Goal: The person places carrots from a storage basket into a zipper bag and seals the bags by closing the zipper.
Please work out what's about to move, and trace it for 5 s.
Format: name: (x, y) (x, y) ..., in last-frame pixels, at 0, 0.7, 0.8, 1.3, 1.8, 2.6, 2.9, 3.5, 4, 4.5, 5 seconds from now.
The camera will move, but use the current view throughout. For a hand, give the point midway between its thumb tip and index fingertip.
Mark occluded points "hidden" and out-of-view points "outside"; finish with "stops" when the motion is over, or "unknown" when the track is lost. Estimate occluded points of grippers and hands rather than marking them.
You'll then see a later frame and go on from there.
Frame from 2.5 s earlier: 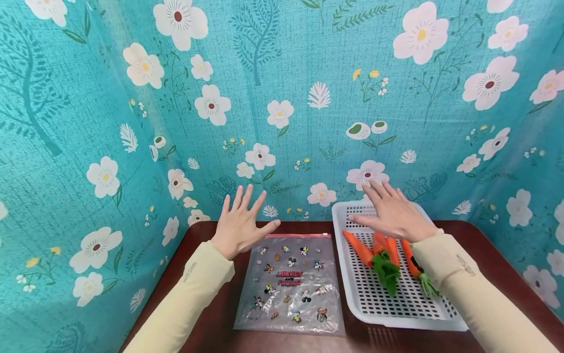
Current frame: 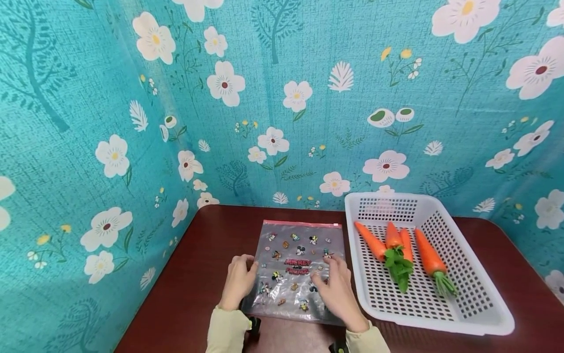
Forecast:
clear cartoon-print zipper bag with red seal: (298, 269) (298, 269) (298, 269) (296, 270) (293, 275) (290, 275) (284, 262) (287, 264) stops
left hand: (260, 262) (258, 262) (258, 262) (259, 262) (255, 268) (253, 268) (252, 268) (259, 260) (254, 257) (252, 255) (254, 251)
right hand: (323, 267) (329, 266) (330, 265) (333, 265) (336, 265) (335, 264) (330, 265) (323, 268) stops

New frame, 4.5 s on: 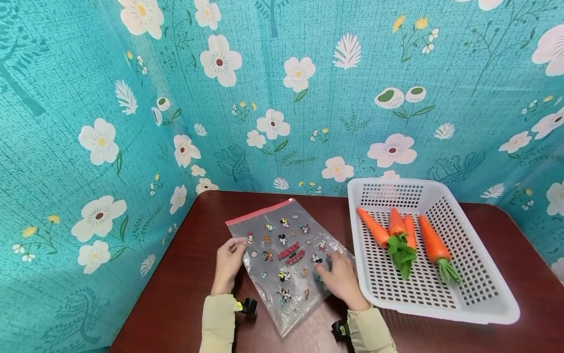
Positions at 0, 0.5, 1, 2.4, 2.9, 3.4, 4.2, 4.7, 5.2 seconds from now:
clear cartoon-print zipper bag with red seal: (290, 258) (286, 257) (283, 249) (334, 274) (334, 276) (329, 285) (331, 294) stops
left hand: (251, 243) (253, 239) (267, 242) (333, 300) (340, 296) (327, 260) (326, 258) (327, 261) (329, 263)
right hand: (326, 260) (323, 260) (314, 257) (344, 246) (346, 248) (336, 251) (324, 255) stops

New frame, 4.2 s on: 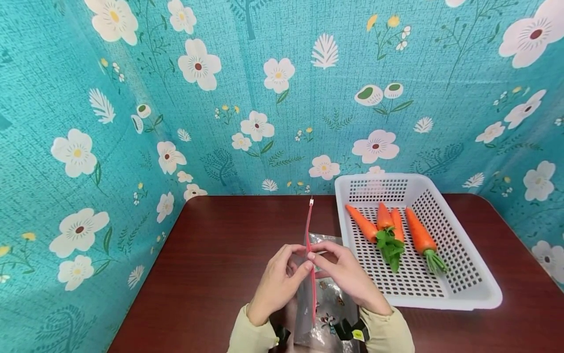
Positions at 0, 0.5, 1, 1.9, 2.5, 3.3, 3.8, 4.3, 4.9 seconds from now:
clear cartoon-print zipper bag with red seal: (321, 292) (321, 293) (322, 291) (315, 279) (321, 279) (325, 283) (325, 285) (325, 289) (322, 291)
left hand: (315, 257) (316, 260) (317, 262) (300, 261) (295, 275) (291, 275) (299, 284) (291, 269) (292, 288)
right hand: (312, 254) (312, 255) (313, 256) (327, 255) (334, 254) (341, 261) (343, 259) (348, 258) (348, 255)

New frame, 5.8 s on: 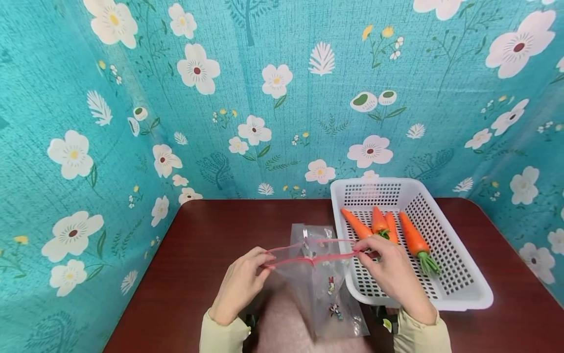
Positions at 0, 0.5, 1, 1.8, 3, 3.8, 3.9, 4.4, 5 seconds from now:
clear cartoon-print zipper bag with red seal: (323, 283) (319, 282) (314, 275) stops
left hand: (280, 267) (282, 260) (282, 255) (286, 252) (290, 255) (292, 256) stops
right hand: (362, 254) (360, 254) (352, 254) (344, 256) (396, 240) (402, 190) (398, 190) (387, 198) (380, 218)

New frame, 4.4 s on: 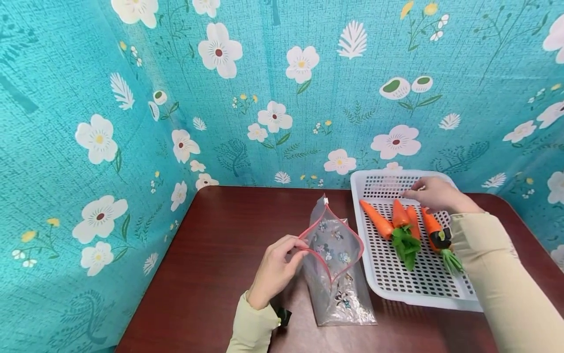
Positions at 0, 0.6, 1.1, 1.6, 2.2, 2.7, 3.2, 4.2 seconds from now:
orange carrot with broad green leaves: (400, 215) (400, 215) (398, 215) (399, 215) (398, 214) (395, 208) (399, 200) (400, 197)
right hand: (413, 193) (403, 213) (401, 220) (403, 223) (405, 226) (407, 222) (407, 217) (405, 207)

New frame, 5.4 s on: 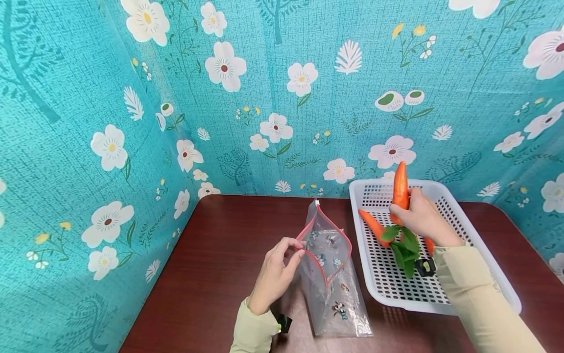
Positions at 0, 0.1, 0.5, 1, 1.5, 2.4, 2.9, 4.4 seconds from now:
clear cartoon-print zipper bag with red seal: (331, 275) (331, 275) (333, 275) (333, 274) (333, 275) (333, 277) (334, 279) (339, 284)
orange carrot with broad green leaves: (400, 194) (400, 194) (398, 190) (395, 185) (388, 182) (361, 188) (347, 198) (332, 221)
right hand: (403, 201) (402, 201) (400, 195) (395, 189) (387, 188) (361, 195) (347, 205) (335, 230)

